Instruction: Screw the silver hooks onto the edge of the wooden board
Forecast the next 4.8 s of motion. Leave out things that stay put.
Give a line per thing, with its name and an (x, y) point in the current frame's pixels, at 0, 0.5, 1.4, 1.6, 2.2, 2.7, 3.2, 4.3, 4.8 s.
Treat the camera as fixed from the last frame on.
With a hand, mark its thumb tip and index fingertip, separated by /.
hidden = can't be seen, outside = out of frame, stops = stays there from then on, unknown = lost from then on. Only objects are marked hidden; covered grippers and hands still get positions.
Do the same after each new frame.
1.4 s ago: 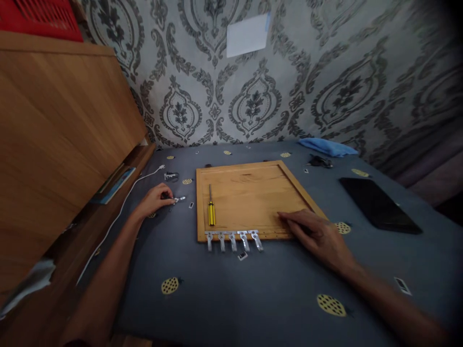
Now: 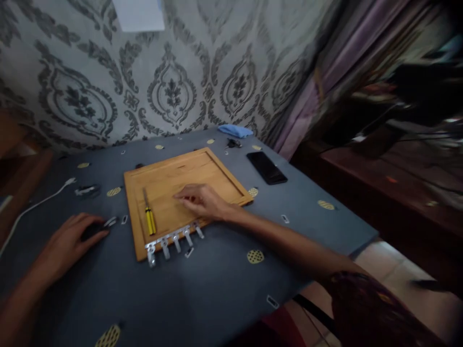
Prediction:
silver metal hook: (110, 223) (107, 226) (116, 225) (114, 229) (130, 222) (147, 211) (163, 209) (205, 230) (204, 229)
left hand: (105, 232)/(104, 228) (105, 230)/(97, 229) (105, 230)/(108, 221) (107, 230)/(113, 222) (126, 224)/(128, 217) (142, 222)/(140, 211) (170, 218)/(163, 208) (205, 228)/(199, 226) (196, 230)/(196, 224)
right hand: (181, 202)/(171, 202) (185, 199)/(176, 196) (128, 224)/(119, 228) (124, 230)/(120, 235) (138, 224)/(142, 229) (150, 217)/(158, 221) unknown

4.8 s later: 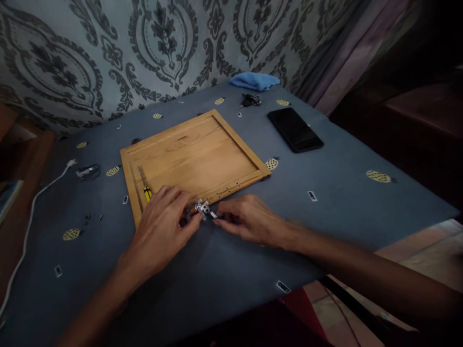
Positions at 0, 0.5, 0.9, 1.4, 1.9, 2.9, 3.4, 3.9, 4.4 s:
left hand: (197, 210)/(198, 204) (208, 217)/(204, 205) (212, 215)/(206, 205) (213, 213)/(208, 204) (212, 213)/(209, 201) (213, 213)/(209, 198) (214, 212)/(209, 199) (214, 212)/(210, 200) (211, 216)/(204, 197)
right hand: (216, 222)/(222, 226) (209, 212)/(221, 220) (208, 210)/(218, 218) (212, 207)/(215, 214) (225, 211)/(210, 208) (229, 205)/(215, 210) (231, 209)/(214, 211) (237, 212)/(214, 211) (233, 210)/(213, 212)

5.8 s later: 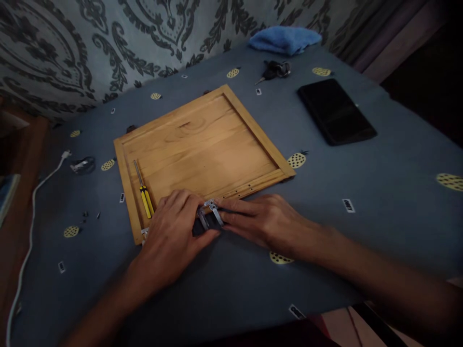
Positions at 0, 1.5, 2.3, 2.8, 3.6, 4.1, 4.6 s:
left hand: (214, 227)/(206, 209) (222, 220)/(214, 203) (222, 220)/(214, 206) (223, 220)/(214, 204) (222, 221)/(214, 204) (192, 201)/(181, 188) (62, 202)/(60, 194)
right hand: (225, 221)/(216, 218) (233, 218)/(218, 216) (236, 220)/(219, 217) (237, 218)/(221, 219) (235, 218)/(222, 220) (236, 215)/(219, 222) (238, 214)/(222, 217)

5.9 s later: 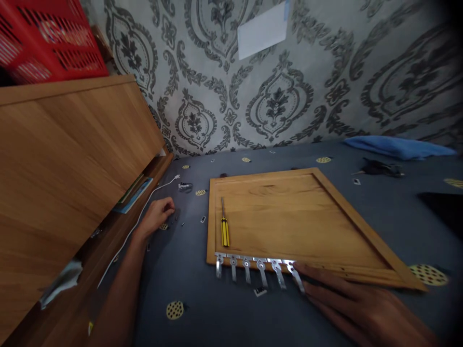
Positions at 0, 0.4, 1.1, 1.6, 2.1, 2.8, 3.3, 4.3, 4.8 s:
small screw: hidden hidden hidden hidden (216, 215) (274, 254) (287, 263) (289, 263) (291, 264)
left hand: (178, 210)/(177, 203) (185, 206)/(183, 200) (192, 212)/(189, 207) (191, 210)/(186, 208) (218, 220)/(217, 216) (277, 252)/(278, 258) (288, 261)/(290, 267) (294, 264)/(294, 270) (299, 261)/(294, 262)
right hand: (320, 293)/(294, 289) (321, 294)/(293, 291) (313, 293)/(296, 292) (306, 302)/(295, 289) (306, 297)/(298, 293) (308, 296)/(306, 303) (308, 298)/(307, 304) (309, 297)/(309, 303) (308, 295)/(307, 300)

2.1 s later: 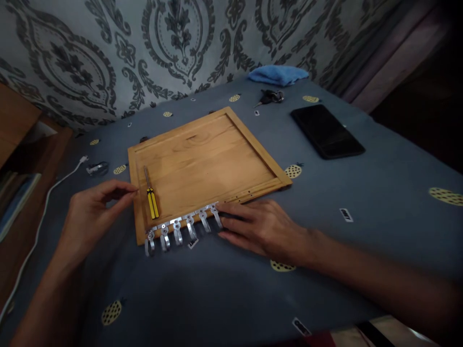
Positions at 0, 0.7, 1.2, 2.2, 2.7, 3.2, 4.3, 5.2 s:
small screw: (138, 190) (199, 203) (211, 206) stops
left hand: (135, 195)/(135, 191) (196, 202)/(200, 207) (207, 205)/(211, 209) (213, 205)/(215, 209) (216, 200)/(213, 203) (219, 231)/(216, 200) (218, 226)/(212, 200) (219, 225)/(212, 197)
right hand: (222, 229)/(220, 226) (224, 227)/(226, 231) (224, 228)/(226, 232) (225, 227)/(228, 230) (224, 226)/(226, 229) (227, 228)/(227, 231) (236, 222)/(216, 219) (233, 223)/(213, 216)

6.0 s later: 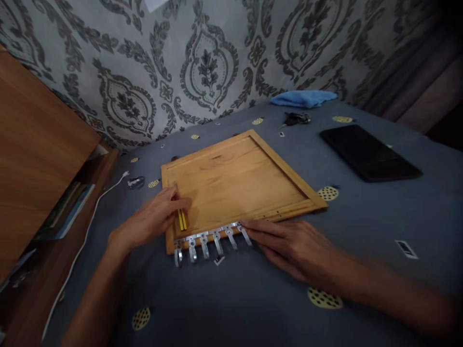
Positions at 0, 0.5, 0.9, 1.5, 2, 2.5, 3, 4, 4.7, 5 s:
yellow-handled screwdriver: (181, 213) (164, 181) (223, 195) (227, 200) (228, 202) (232, 199) (231, 199) (234, 198) (236, 198) (230, 194)
left hand: (171, 212)/(186, 216) (178, 189)/(170, 170) (228, 200)/(220, 168) (233, 208)/(227, 176) (233, 209)/(232, 177) (235, 204)/(243, 172) (238, 201)/(245, 173) (240, 202)/(249, 174) (241, 201)/(250, 174) (235, 199)/(241, 166)

